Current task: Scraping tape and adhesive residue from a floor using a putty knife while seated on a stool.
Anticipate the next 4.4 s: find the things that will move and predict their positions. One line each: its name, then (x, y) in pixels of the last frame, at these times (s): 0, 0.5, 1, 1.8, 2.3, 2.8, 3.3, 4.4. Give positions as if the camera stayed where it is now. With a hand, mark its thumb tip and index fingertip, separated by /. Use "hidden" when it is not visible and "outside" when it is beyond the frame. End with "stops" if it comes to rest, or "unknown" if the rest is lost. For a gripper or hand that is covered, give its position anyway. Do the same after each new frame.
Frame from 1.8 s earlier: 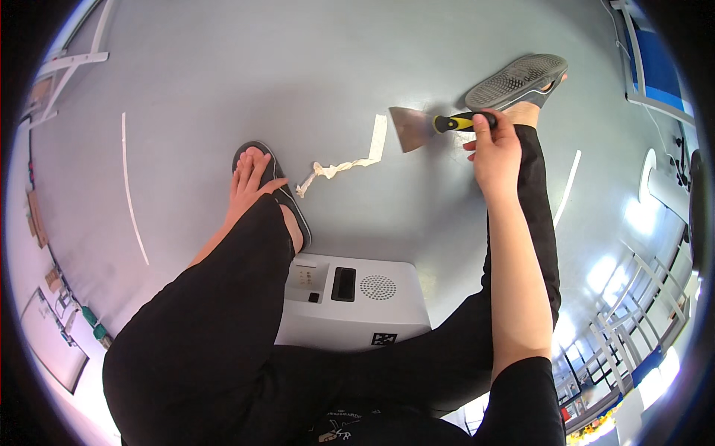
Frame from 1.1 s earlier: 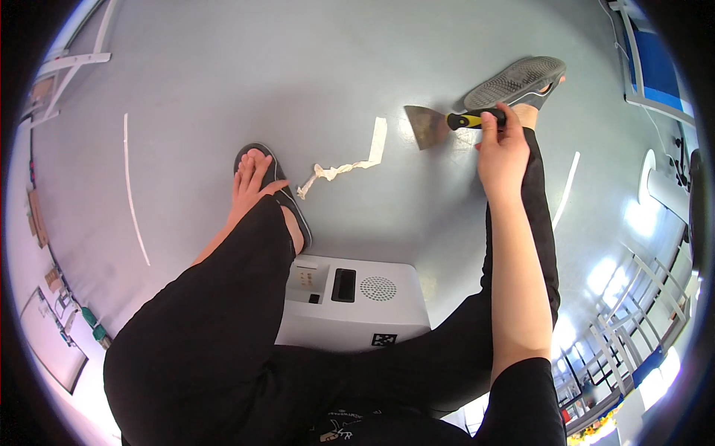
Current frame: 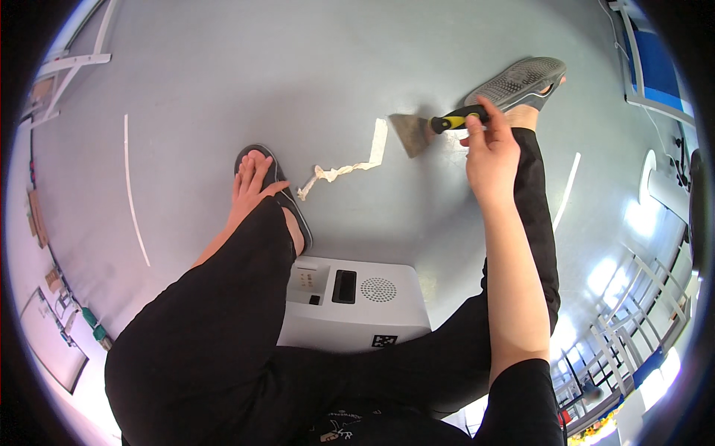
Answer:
putty knife with black and yellow handle: (433, 126) (439, 146) (396, 211) (378, 218) (374, 217) (370, 202) (367, 223) (365, 228)
right hand: (469, 118)/(476, 98) (475, 153)/(477, 134) (394, 261)/(398, 214) (374, 264)/(380, 223) (374, 259)/(378, 218) (370, 255)/(369, 211) (366, 260)/(361, 234) (367, 267)/(362, 242)

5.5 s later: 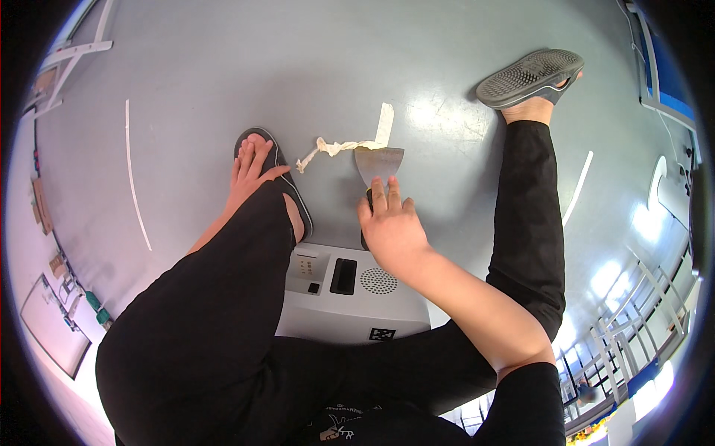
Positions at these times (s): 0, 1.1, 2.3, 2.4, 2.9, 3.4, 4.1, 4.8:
putty knife with black and yellow handle: (377, 185) (368, 201) (367, 205) (367, 205) (368, 202) (368, 203) (369, 203) (376, 178)
right hand: (378, 226)/(373, 198) (370, 238)/(364, 213) (369, 236)/(361, 215) (371, 237)/(362, 216) (350, 262)/(363, 217) (364, 253)/(363, 220) (362, 242)/(363, 224) (378, 218)/(376, 196)

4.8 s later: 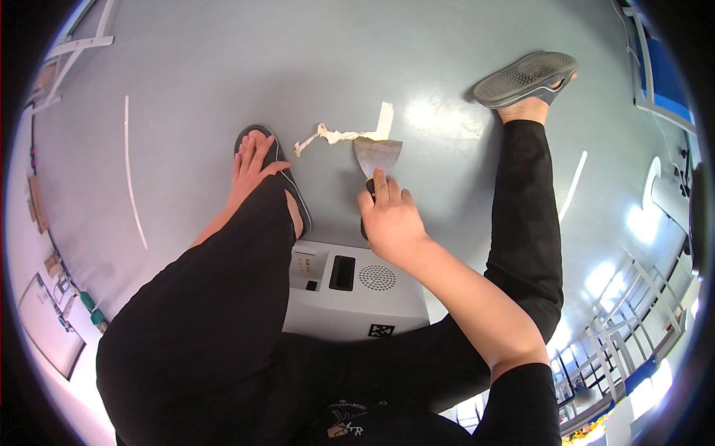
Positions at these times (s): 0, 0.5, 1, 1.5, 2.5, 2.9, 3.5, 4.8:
putty knife with black and yellow handle: (374, 176) (371, 216) (376, 220) (389, 182) (378, 171) (380, 185) (374, 166) (393, 167)
left hand: (279, 184)/(285, 164) (279, 164)/(300, 151) (289, 166)/(300, 156) (292, 178)/(303, 159) (305, 159)/(296, 110) (304, 158)/(296, 112) (306, 160)/(296, 115) (299, 159)/(294, 117)
right hand: (376, 215)/(374, 194) (381, 260)/(369, 229) (377, 260)/(377, 225) (392, 237)/(397, 186) (377, 222)/(383, 173) (381, 236)/(388, 185) (375, 218)/(382, 169) (393, 218)/(397, 167)

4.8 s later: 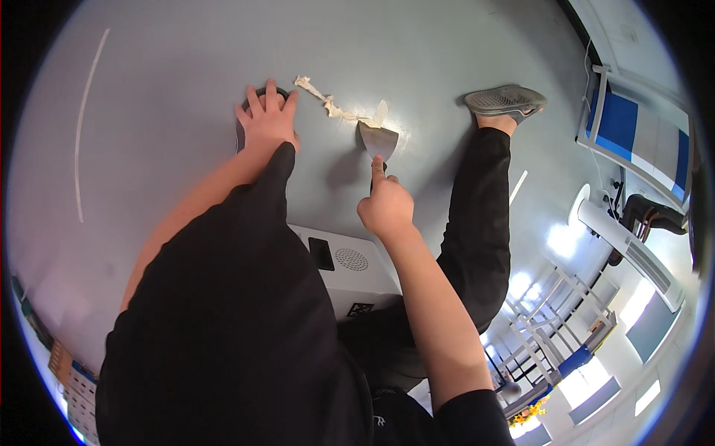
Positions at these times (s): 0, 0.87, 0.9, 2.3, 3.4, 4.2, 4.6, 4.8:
putty knife with black and yellow handle: (379, 158) (353, 190) (355, 191) (371, 148) (371, 150) (356, 193) (364, 185) (365, 184)
right hand: (373, 204)/(380, 160) (351, 236)/(358, 192) (350, 239)/(357, 194) (363, 193)/(375, 150) (362, 195)/(375, 151) (351, 235)/(359, 197) (363, 213)/(365, 187) (363, 211)/(366, 188)

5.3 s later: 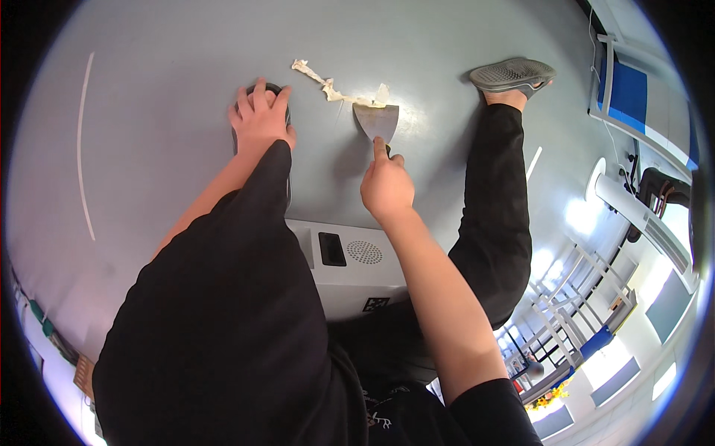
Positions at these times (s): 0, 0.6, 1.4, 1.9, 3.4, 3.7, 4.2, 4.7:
putty knife with black and yellow handle: (379, 139) (372, 174) (365, 176) (377, 157) (362, 182) (377, 123) (372, 142) (358, 185)
right hand: (372, 171)/(378, 142) (367, 203)/(374, 176) (361, 204)/(368, 178) (372, 185)/(381, 156) (355, 208)/(364, 178) (371, 144)/(377, 120) (366, 164)/(377, 135) (352, 205)/(362, 173)

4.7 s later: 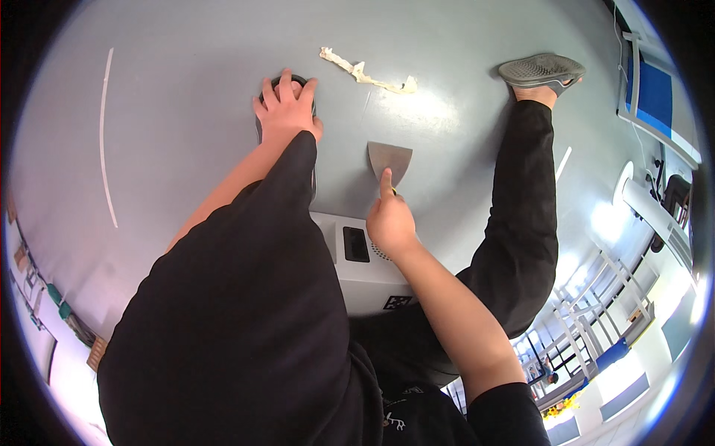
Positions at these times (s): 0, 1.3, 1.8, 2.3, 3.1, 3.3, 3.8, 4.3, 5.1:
putty knife with black and yellow handle: (387, 180) (388, 165) (397, 165) (383, 182) (481, 237) (484, 249) (488, 276) (490, 300) (109, 354)
long crumpled strip of masking tape: (366, 79) (366, 79) (376, 100) (357, 119) (232, 117) (175, 184) (202, 241) (202, 241) hidden
left hand: (309, 120)/(310, 81) (311, 118)/(311, 80) (312, 119)/(313, 80) (330, 122)/(357, 94) (216, 125)/(218, 103) (179, 192)/(159, 172) (265, 301)/(263, 290) (248, 255)/(248, 250) (252, 290)/(236, 279)
right hand: (380, 199)/(391, 167) (381, 189)/(391, 157) (387, 189)/(401, 157) (372, 205)/(387, 175) (455, 293)/(468, 259) (472, 312)/(483, 290) (481, 315)/(483, 298) (482, 323)/(494, 293) (152, 390)/(95, 351)

